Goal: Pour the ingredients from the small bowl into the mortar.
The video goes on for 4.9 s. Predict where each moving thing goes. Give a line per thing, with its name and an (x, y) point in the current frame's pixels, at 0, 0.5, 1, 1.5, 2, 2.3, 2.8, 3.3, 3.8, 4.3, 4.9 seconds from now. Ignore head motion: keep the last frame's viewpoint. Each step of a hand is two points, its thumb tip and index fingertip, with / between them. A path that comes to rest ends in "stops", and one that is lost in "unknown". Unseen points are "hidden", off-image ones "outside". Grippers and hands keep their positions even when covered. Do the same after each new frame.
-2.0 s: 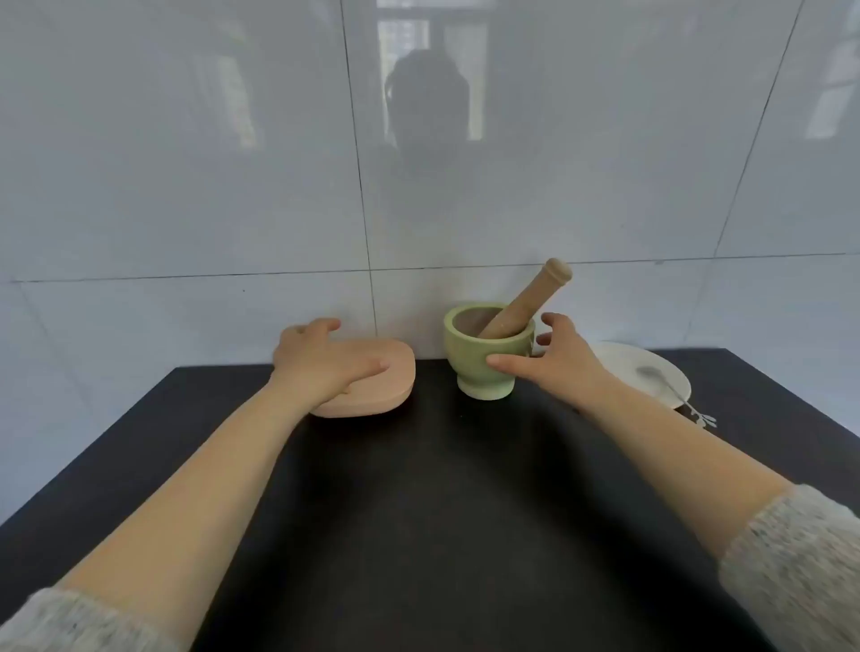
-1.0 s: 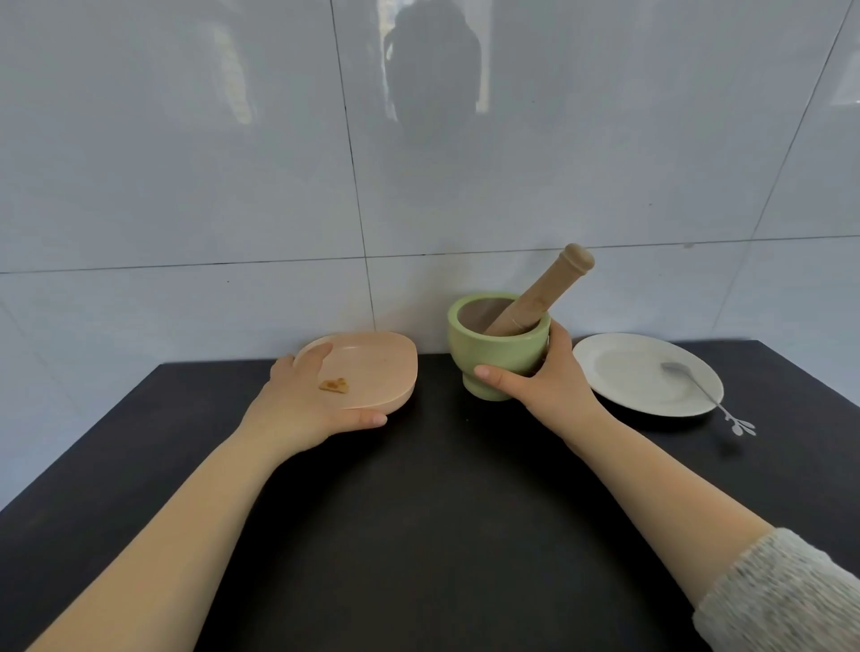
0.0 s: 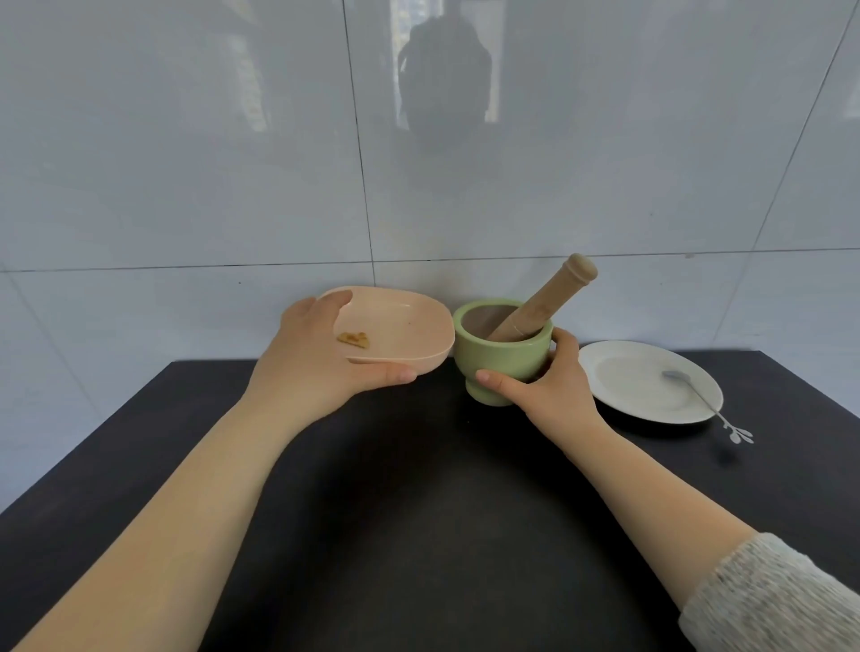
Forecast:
shallow pink bowl: (386, 331) (416, 290) (437, 277) (460, 261) (491, 253) (504, 252) (491, 244) (434, 256) (379, 321) (373, 365) (375, 376)
small brown ingredient pieces: (353, 340) (391, 300) (470, 328) (468, 322) (484, 323) (482, 318) hidden hidden hidden hidden hidden
left hand: (417, 372)/(375, 300) (454, 345)/(388, 245) (469, 344)/(417, 236) (470, 329)/(461, 219) (446, 315)/(479, 224) (433, 300)/(476, 235) (435, 299)/(470, 225) (459, 331)/(420, 221) (409, 362)/(349, 297) (403, 403)/(353, 340) (402, 422)/(358, 350)
right hand: (478, 371)/(535, 322) (481, 387)/(535, 332) stops

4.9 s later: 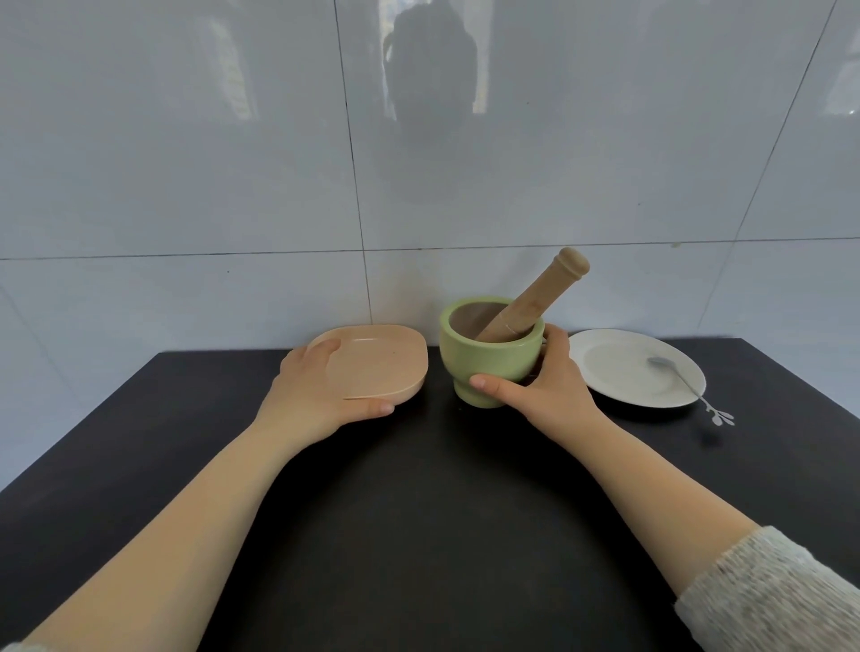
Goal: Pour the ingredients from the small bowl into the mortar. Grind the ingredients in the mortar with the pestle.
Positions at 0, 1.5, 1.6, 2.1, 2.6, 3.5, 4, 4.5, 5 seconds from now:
wooden pestle: (533, 300) (513, 287) (511, 284) (492, 284) (485, 283) (500, 283) (504, 283) (492, 286) (500, 279)
left hand: (395, 409)/(350, 339) (459, 275)/(484, 284) (457, 281)/(485, 286) (448, 278)/(479, 283) (452, 283)/(481, 288) stops
right hand: (470, 379)/(523, 322) (508, 200)/(511, 231) (509, 190)/(515, 227) (477, 191)/(490, 227) (459, 192)/(477, 227) (469, 192)/(487, 227) (471, 195)/(490, 229) (472, 197)/(483, 231) (490, 186)/(496, 221)

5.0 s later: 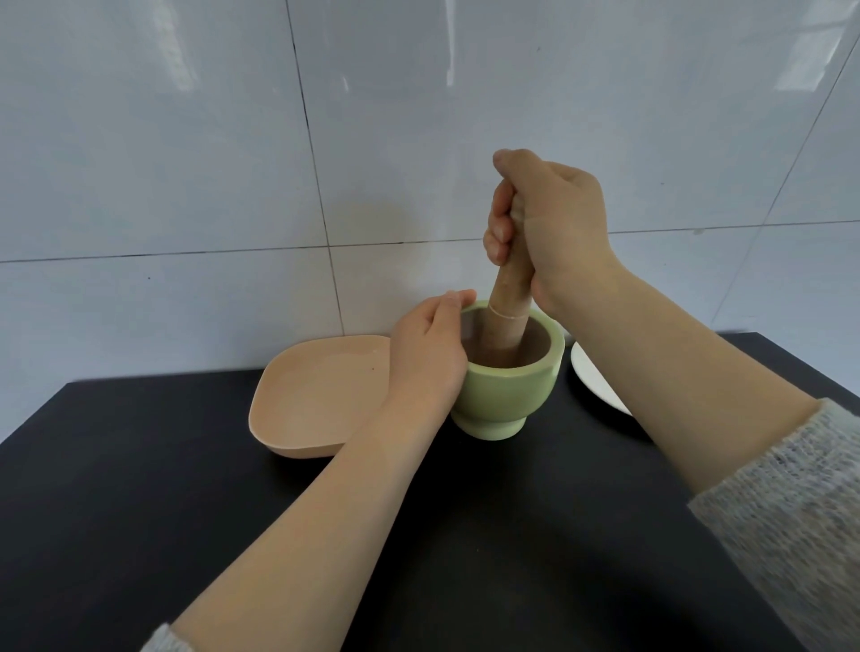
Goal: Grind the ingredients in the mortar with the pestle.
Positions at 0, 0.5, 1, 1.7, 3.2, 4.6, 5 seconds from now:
wooden pestle: (512, 285) (521, 289) (503, 293) (508, 297) (510, 297) (469, 298) (484, 294)
left hand: (447, 290)/(476, 285) (447, 291)/(475, 286) (449, 291)/(474, 284) (447, 295)/(472, 284) (445, 293)/(469, 285) (437, 300)/(459, 328) (450, 327)/(484, 295)
right hand: (496, 161)/(508, 210) (504, 170)/(508, 212) (463, 181)/(486, 216) (467, 190)/(504, 217) (500, 204)/(517, 218) (421, 208)/(461, 223) (447, 207)/(481, 220)

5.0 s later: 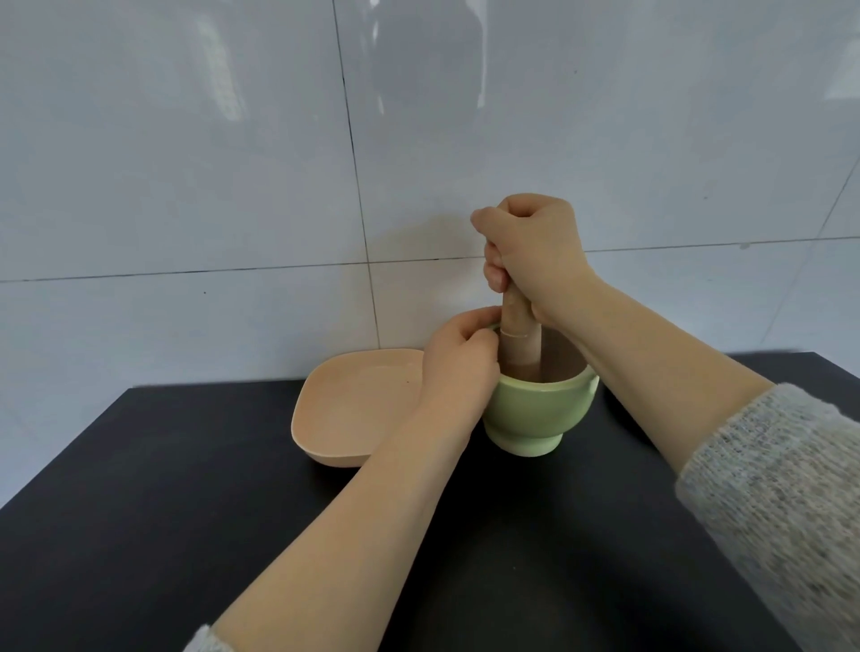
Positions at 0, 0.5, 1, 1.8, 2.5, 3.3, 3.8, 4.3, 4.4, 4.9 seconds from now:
wooden pestle: (520, 309) (541, 309) (563, 315) (514, 317) (519, 312) (553, 310) (544, 313) (563, 314) (559, 302) (552, 308)
left hand: (485, 341)/(519, 310) (481, 338)/(511, 308) (481, 338)/(507, 305) (483, 339)/(517, 340) (492, 339)/(519, 310) (483, 344)/(504, 305) stops
right hand: (483, 224)/(518, 237) (513, 231)/(550, 237) (541, 229)/(569, 240) (466, 230)/(510, 245) (491, 229)/(522, 236) (522, 233)/(554, 236) (513, 226)/(537, 242) (566, 220)/(587, 244) (551, 200)/(580, 225) (508, 226)/(540, 234)

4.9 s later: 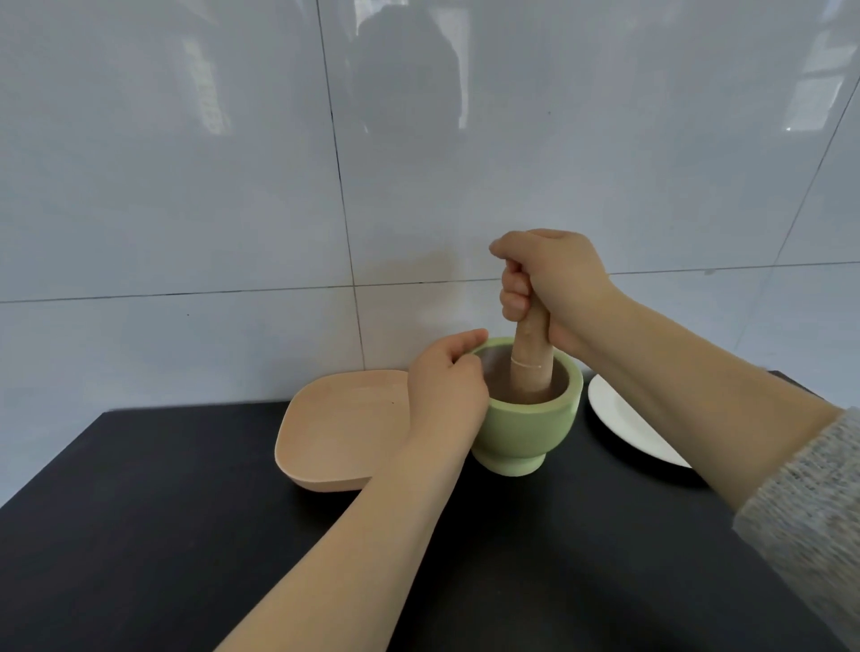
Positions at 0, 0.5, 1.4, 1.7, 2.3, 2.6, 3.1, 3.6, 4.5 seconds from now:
wooden pestle: (533, 331) (540, 336) (503, 334) (534, 334) (549, 338) (554, 331) (537, 337) (499, 333) (534, 332)
left hand: (466, 366)/(485, 328) (467, 360)/(486, 325) (476, 366)/(512, 342) (467, 365)/(490, 327) (465, 361)/(488, 323) (466, 365)/(489, 327) (466, 361)/(491, 327) (474, 370)/(515, 345) (467, 365)/(490, 325)
right hand: (491, 252)/(521, 260) (529, 250)/(548, 267) (478, 260)/(501, 270) (511, 259)/(544, 268) (537, 258)/(552, 270) (540, 238)/(571, 260) (522, 245)/(547, 268) (474, 250)/(492, 266) (510, 261)/(527, 262)

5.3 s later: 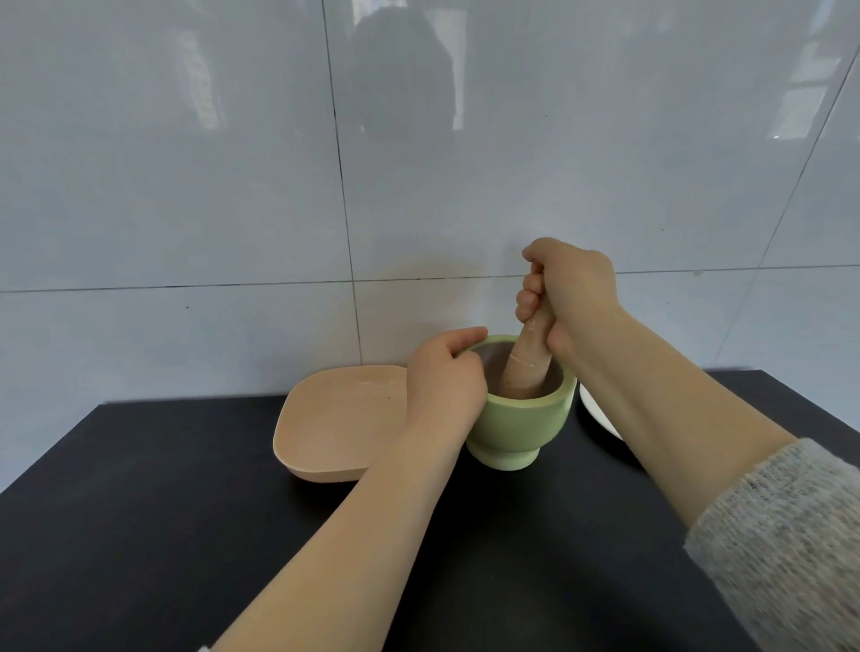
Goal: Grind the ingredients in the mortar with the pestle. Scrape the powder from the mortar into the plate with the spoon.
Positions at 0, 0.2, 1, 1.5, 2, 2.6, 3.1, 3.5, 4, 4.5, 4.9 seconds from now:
green mortar: (515, 403) (514, 403) (518, 402) (539, 403) (547, 403) (547, 404) (551, 392) (562, 400) (570, 399) (599, 381) (625, 370)
wooden pestle: (535, 336) (540, 337) (570, 350) (606, 366) (620, 376) (619, 379) (634, 375) (632, 383) (644, 376) (779, 365) (758, 382)
left hand: (462, 362)/(483, 324) (463, 362)/(485, 322) (466, 364)/(494, 318) (510, 357)/(506, 305) (568, 349)/(547, 358) (529, 359)/(532, 373) (526, 350)/(532, 366) (554, 355)/(536, 366) (563, 360)/(541, 369) (596, 341)/(564, 350) (626, 329)/(594, 341)
right hand: (526, 262)/(538, 269) (540, 263)/(551, 274) (570, 286)/(583, 286) (551, 352)/(538, 357) (573, 358)/(555, 363) (662, 330)/(687, 380) (702, 339)/(725, 391) (686, 338)/(722, 396) (708, 333)/(734, 387) (830, 355)/(830, 379) (788, 408)/(777, 381)

